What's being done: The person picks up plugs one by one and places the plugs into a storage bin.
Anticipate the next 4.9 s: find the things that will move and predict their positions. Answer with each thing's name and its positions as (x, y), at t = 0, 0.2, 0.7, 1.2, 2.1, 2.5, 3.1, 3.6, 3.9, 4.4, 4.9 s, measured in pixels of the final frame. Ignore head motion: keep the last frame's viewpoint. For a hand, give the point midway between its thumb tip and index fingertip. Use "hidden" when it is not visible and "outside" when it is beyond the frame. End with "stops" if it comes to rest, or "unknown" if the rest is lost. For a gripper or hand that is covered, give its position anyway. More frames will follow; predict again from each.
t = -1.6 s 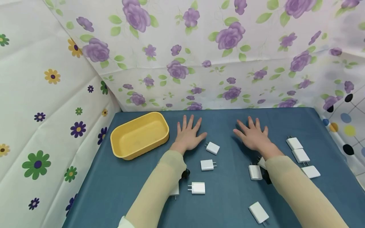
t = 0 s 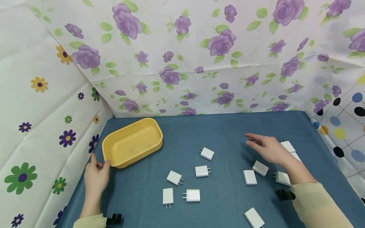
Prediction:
yellow plastic storage bin: (133, 142) (133, 142) (133, 142) (144, 140) (179, 131) (190, 131) (195, 131) (198, 131) stops
left hand: (99, 155) (101, 156) (107, 155) (119, 148) (152, 136) (162, 134) (167, 133) (170, 133) stops
right hand: (241, 138) (240, 139) (240, 140) (239, 141) (237, 141) (238, 143) (241, 147) (245, 162) (246, 173) (245, 177) (238, 176)

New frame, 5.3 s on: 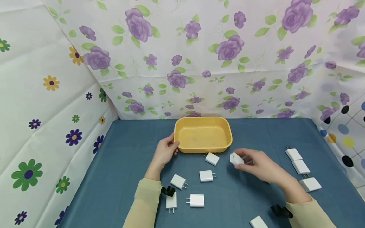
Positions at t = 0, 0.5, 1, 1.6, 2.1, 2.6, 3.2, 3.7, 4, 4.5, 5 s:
white charger plug: (237, 160) (207, 130) (191, 133) (191, 131) (186, 132) stops
right hand: (229, 158) (204, 129) (187, 131) (186, 130) (183, 130) (183, 133) (183, 136) (184, 136) (185, 134) (197, 129) (222, 139)

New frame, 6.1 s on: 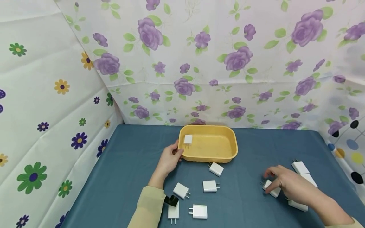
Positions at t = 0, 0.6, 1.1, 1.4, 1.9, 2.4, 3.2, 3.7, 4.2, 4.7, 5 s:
white charger plug: (272, 188) (270, 188) (266, 186) (266, 186) (261, 182) (247, 173) (223, 149) (203, 136) (200, 137) (199, 138) (197, 139)
right hand: (267, 185) (262, 184) (259, 186) (257, 187) (252, 181) (239, 171) (216, 147) (199, 134) (195, 135) (195, 136) (192, 139)

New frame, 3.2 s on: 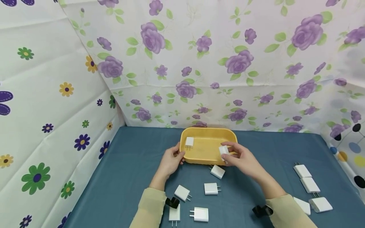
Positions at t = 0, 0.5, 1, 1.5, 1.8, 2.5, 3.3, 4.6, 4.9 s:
white charger plug: (224, 151) (204, 138) (201, 139) (201, 141) (199, 142) stops
right hand: (218, 149) (200, 137) (197, 137) (196, 139) (193, 141) (191, 141) (192, 140) (199, 136) (208, 137)

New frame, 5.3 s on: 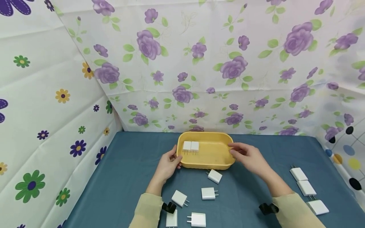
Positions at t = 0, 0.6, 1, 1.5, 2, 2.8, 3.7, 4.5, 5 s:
white charger plug: (297, 209) (297, 209) (297, 209) (294, 207) (292, 205) (287, 205) (283, 202) (247, 169) (221, 148)
right hand: (226, 147) (263, 161) (279, 192) (279, 204) (273, 190) (279, 204) (275, 204) (241, 166) (215, 146)

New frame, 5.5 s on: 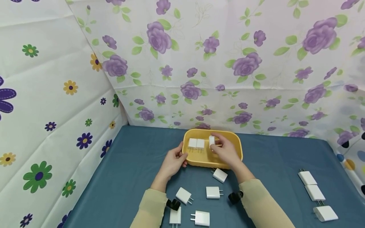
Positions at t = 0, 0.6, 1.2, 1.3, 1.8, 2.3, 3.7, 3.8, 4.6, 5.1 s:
right hand: (209, 139) (206, 140) (206, 143) (206, 143) (206, 143) (206, 143) (207, 141) (208, 140) (216, 137) (236, 141)

